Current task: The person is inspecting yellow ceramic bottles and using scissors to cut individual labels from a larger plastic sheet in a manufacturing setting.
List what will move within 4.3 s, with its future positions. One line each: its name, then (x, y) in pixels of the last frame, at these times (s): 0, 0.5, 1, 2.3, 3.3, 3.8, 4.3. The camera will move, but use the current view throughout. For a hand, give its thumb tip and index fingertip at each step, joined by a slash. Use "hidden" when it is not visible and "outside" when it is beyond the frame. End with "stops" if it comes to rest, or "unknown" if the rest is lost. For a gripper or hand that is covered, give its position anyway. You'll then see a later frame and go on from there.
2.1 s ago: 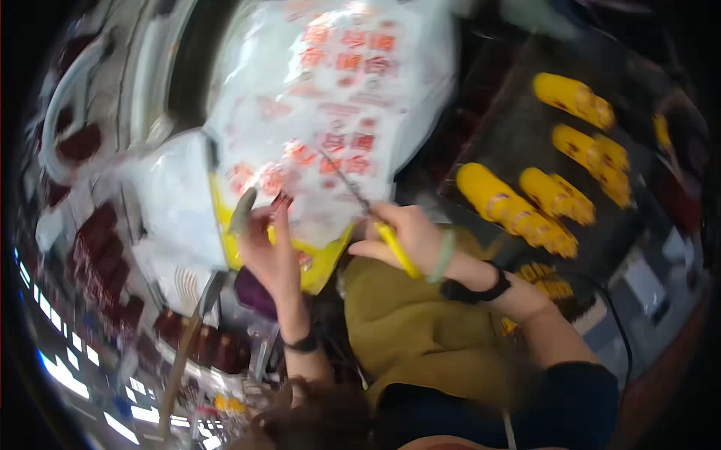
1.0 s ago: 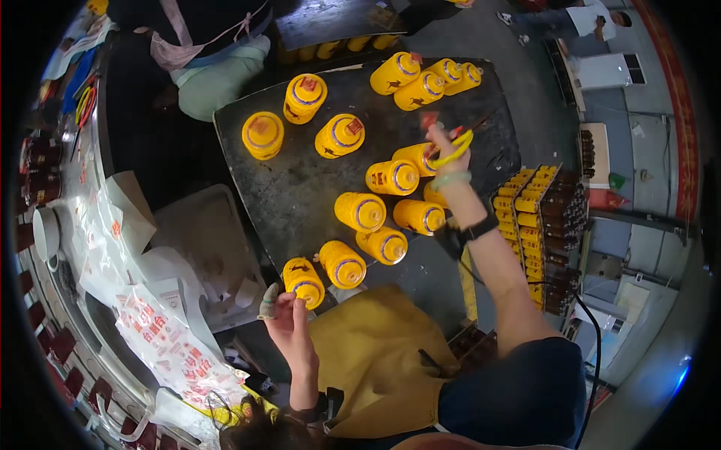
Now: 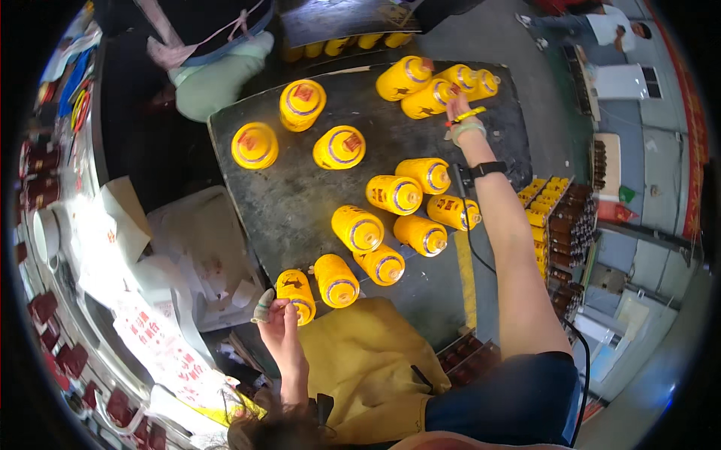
scissors with yellow and red handles: (470, 112) (434, 179) (254, 304) (211, 378) (204, 387) (197, 391) (192, 387)
red printed label piece: (137, 332) (137, 332) (145, 321) (164, 384) (167, 389) (168, 391) (173, 387)
left hand: (290, 307)/(271, 292) (201, 356)/(184, 351) (149, 329)/(140, 345) (167, 383)/(157, 368) (173, 389)/(157, 372) (172, 390)/(157, 373) (178, 386)/(164, 372)
right hand: (465, 99)/(459, 98) (440, 150)/(426, 173) (249, 309)/(261, 324) (218, 396)/(227, 386) (207, 401)/(220, 395) (192, 406)/(221, 396) (186, 398)/(217, 395)

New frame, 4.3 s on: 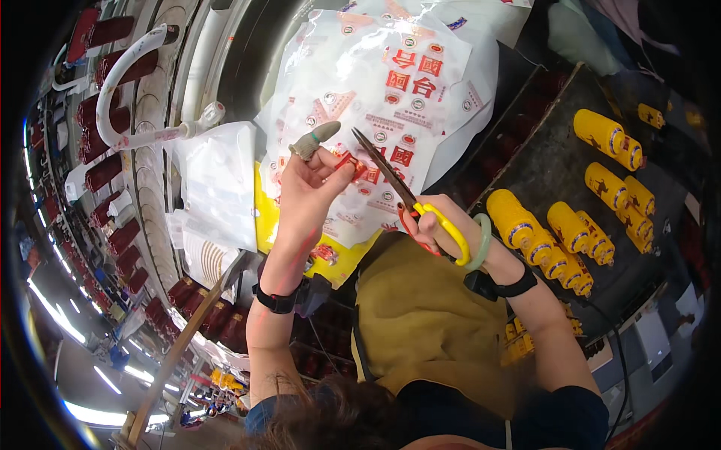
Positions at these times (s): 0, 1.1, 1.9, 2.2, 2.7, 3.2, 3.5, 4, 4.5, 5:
scissors with yellow and red handles: (410, 201) hidden (463, 175) (498, 185) (490, 244) (457, 238) (447, 239) (443, 236) (439, 235) (432, 229)
red printed label piece: (350, 165) (341, 168) (429, 184) (465, 204) (455, 174) (431, 177) (408, 171) (411, 173) (411, 175) (393, 178)
left hand: (351, 170)/(336, 131) (338, 169)/(331, 144) (387, 183)/(370, 151) (412, 196)/(394, 165) (424, 181)/(405, 145) (413, 185)/(397, 148) (394, 177)/(376, 145) (389, 180)/(377, 144) (397, 183)/(374, 148) (387, 185)/(359, 146)

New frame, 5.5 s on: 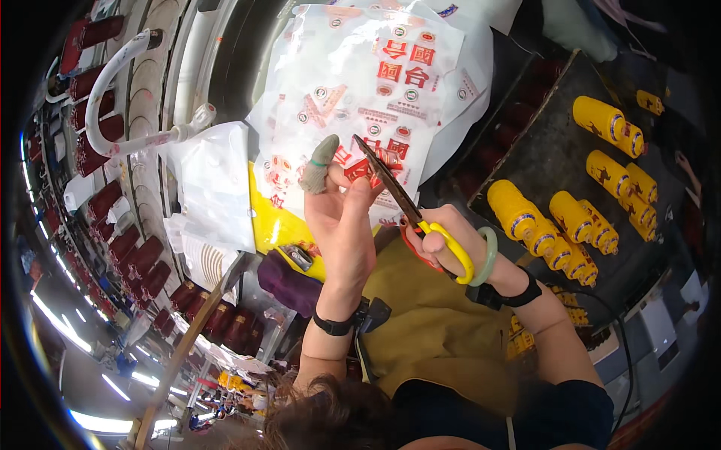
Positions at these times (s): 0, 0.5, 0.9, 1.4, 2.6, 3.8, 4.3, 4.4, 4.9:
scissors with yellow and red handles: (415, 217) (397, 215) (433, 208) (492, 208) (652, 207) (648, 204) (648, 208) (649, 209) (657, 239)
red printed label piece: (359, 171) (287, 165) (292, 159) (461, 227) (646, 192) (644, 210) hidden hidden hidden
left hand: (361, 181)/(333, 139) (297, 158)/(277, 140) (292, 163)/(284, 162) (456, 234)/(452, 185) (541, 230)/(547, 198) (547, 224)/(549, 197) (540, 224)/(543, 197) (541, 223)/(544, 199) (519, 219)/(520, 189)
right hand: (414, 240)/(416, 244) (399, 232)/(401, 238) (407, 237)/(421, 214) (466, 229)/(485, 227) (648, 191)/(644, 201) (645, 201)/(644, 199) (644, 204)/(643, 200) (647, 205)/(645, 201) (651, 227)/(650, 223)

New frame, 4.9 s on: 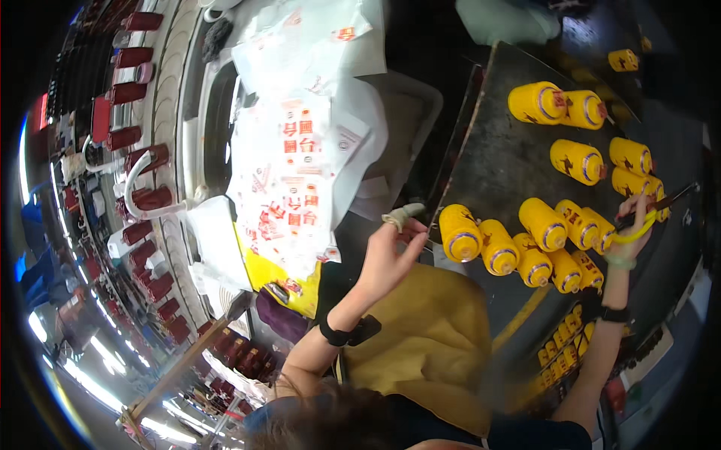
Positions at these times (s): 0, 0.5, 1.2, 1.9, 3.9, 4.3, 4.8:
scissors with yellow and red handles: (650, 211) (538, 187) (370, 235) (319, 246) (312, 236) (299, 233) (298, 232)
red printed label piece: (290, 137) (290, 137) (246, 148) (248, 187) (254, 196) (247, 200) (246, 205)
left hand: (423, 238)/(420, 210) (300, 151)/(251, 142) (247, 151)/(236, 148) (257, 192)/(256, 177) (267, 203)/(254, 190) (261, 204)/(248, 192) (260, 208)/(247, 196)
right hand: (638, 200)/(636, 197) (513, 182)/(510, 197) (354, 272)/(367, 229) (304, 271)/(325, 259) (295, 246)/(323, 254) (282, 245)/(316, 253) (286, 242)/(320, 256)

